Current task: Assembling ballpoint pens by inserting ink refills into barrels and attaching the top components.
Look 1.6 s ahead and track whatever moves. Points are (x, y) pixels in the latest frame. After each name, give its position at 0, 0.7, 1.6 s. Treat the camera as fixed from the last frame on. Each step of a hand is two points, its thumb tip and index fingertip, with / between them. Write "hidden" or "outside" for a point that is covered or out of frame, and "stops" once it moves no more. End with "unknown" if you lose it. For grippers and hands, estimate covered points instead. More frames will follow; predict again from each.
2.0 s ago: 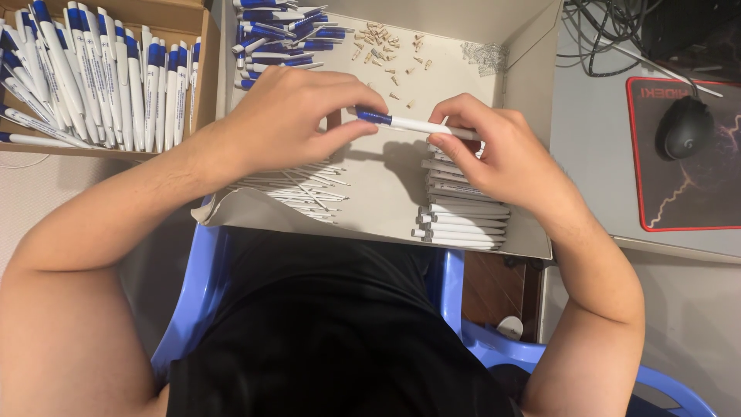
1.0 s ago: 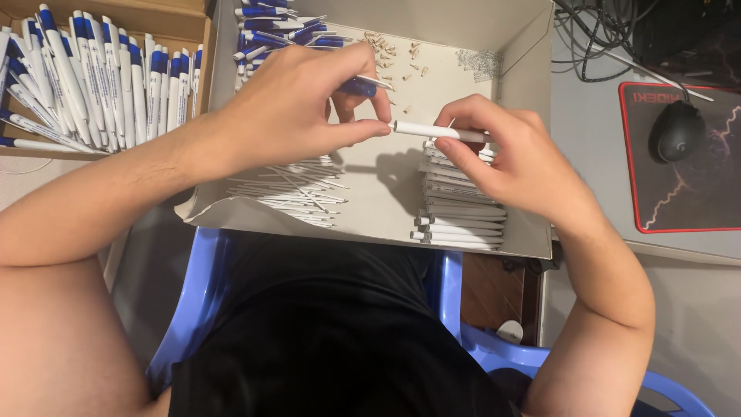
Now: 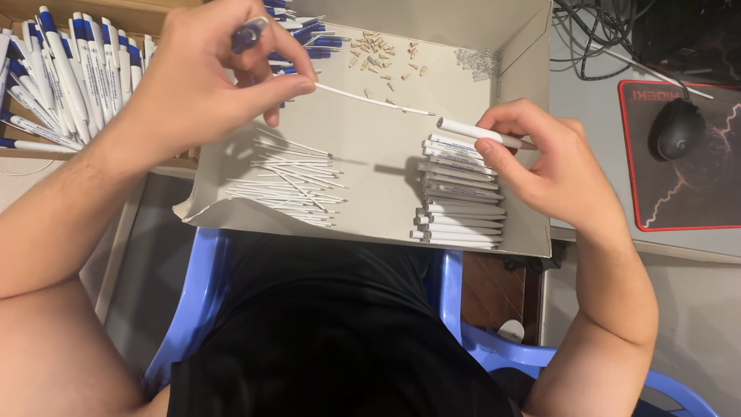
white pen barrel: (486, 136) (512, 118) (518, 102)
blue pen top with white clip: (248, 35) (231, 91) (245, 83)
thin white ink refill: (373, 101) (295, 144) (292, 142)
left hand: (312, 83)/(252, 74) (255, 121)/(240, 127) (259, 106)/(230, 102)
right hand: (485, 144)/(484, 136) (511, 122)/(511, 120) (513, 104)/(505, 100)

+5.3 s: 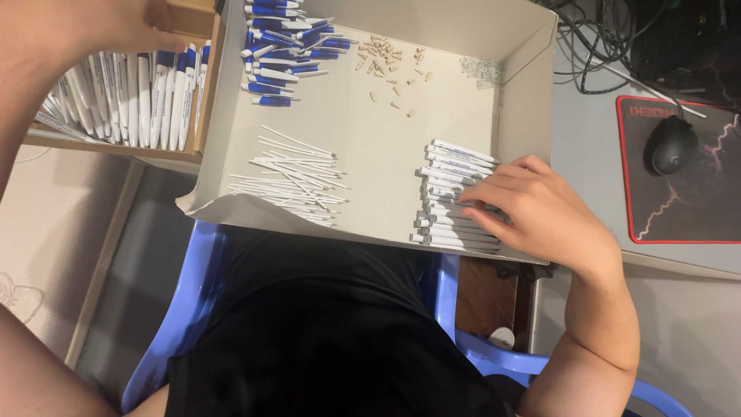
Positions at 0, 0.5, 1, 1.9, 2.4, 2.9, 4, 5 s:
right hand: (465, 212)/(465, 204) (468, 211)/(464, 204) (487, 176)/(466, 150) (433, 158)/(422, 175) (433, 161)/(429, 184) (439, 156)/(427, 172) (439, 158)/(426, 176) (436, 166)/(424, 170)

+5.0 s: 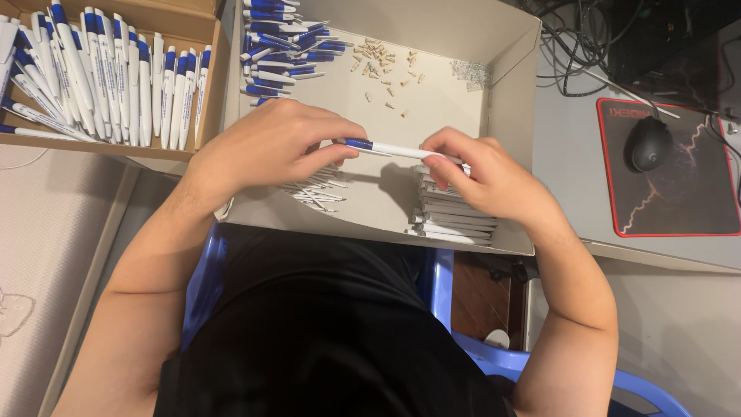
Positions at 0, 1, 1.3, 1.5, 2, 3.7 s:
white pen barrel: (416, 153) (417, 156) (417, 156) (419, 156) (420, 154) (459, 143)
right hand: (432, 157)/(420, 161) (435, 157)/(417, 162) (431, 162)/(418, 160) (430, 159)/(416, 162) (430, 161)/(421, 158) (473, 154)/(461, 147)

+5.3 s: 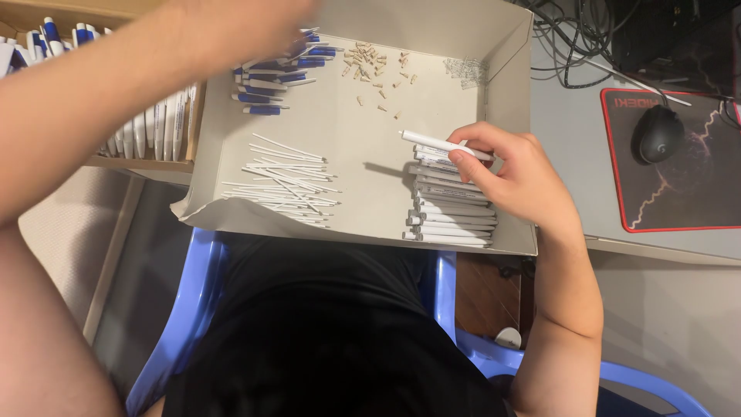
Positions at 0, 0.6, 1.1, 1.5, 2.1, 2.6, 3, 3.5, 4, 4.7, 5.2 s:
white pen barrel: (447, 146) (448, 145) (451, 139) (450, 136) (450, 173) (452, 207) hidden hidden hidden hidden hidden
thin white ink refill: hidden (399, 135) (390, 119) (361, 106) (329, 83) (333, 106) (346, 109) (361, 130) (311, 148) hidden hidden
small metal spring: hidden hidden hidden (401, 115) (372, 86) (377, 109) (390, 114) (406, 137) (481, 59) (468, 74) hidden
left hand: (332, 54)/(340, 37) (391, 132)/(376, 124) (339, 88)/(322, 102) (302, 77)/(294, 85) (258, 68)/(255, 72) (268, 87)/(261, 93) (276, 87)/(271, 94) (300, 102)/(293, 113) (269, 123)/(258, 133) (194, 39)/(221, 35) (191, 64)/(191, 51)
right hand: (460, 154)/(447, 148) (457, 154)/(450, 150) (460, 148)/(455, 147) (460, 146)/(456, 147) (467, 182)/(464, 179) (473, 216)/(480, 217) (463, 209)/(470, 190) (424, 139)/(423, 138) (498, 50)/(502, 73) (480, 67)/(508, 93) (464, 136)/(472, 137)

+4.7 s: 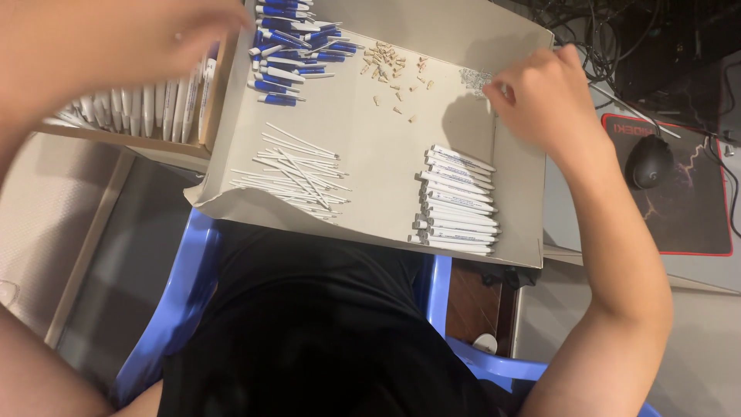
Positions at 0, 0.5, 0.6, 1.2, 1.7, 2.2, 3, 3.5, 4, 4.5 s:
white pen barrel: (205, 98) (205, 98) (205, 98) (196, 92) (303, 18) (423, 133) (428, 142) stops
blue pen top with white clip: hidden hidden hidden (212, 42) (280, 75) (368, 117) (375, 136) (368, 129) stops
left hand: (225, 26)/(250, 24) (210, 49)/(210, 36) (208, 54)/(212, 41) (212, 49)/(216, 30) (219, 44)/(213, 24) (366, 143)/(364, 120) (368, 140)/(342, 156) (365, 132)/(365, 141) (365, 139)/(372, 134) (366, 137)/(370, 133)
right hand: (498, 84)/(524, 112) (480, 150)/(487, 152) (479, 153)/(486, 155) (474, 157)/(481, 159) (477, 135)/(469, 122) (442, 146)/(430, 141) (452, 141)/(446, 166) (452, 138)/(450, 167) (446, 145)/(444, 166) (447, 144)/(444, 169)

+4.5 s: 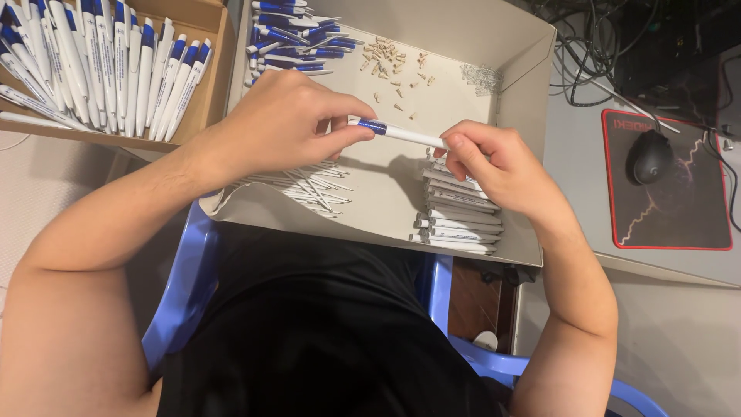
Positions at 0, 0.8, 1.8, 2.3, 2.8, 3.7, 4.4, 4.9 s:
white pen barrel: (428, 140) (433, 143) (434, 146) (433, 147) (436, 149) (435, 149) (437, 148) (446, 137)
left hand: (368, 133)/(372, 129) (367, 132)/(374, 128) (368, 134)/(375, 130) (368, 137)/(374, 128) (372, 135)/(369, 144) (372, 153)/(380, 131) (371, 126)/(364, 145) (359, 129)/(370, 115)
right hand: (451, 139)/(447, 164) (447, 150)/(435, 148) (444, 152)/(432, 151) (443, 153)/(431, 152) (440, 158)/(435, 151) (443, 155)/(426, 148) (442, 156)/(419, 145) (459, 148)/(435, 148)

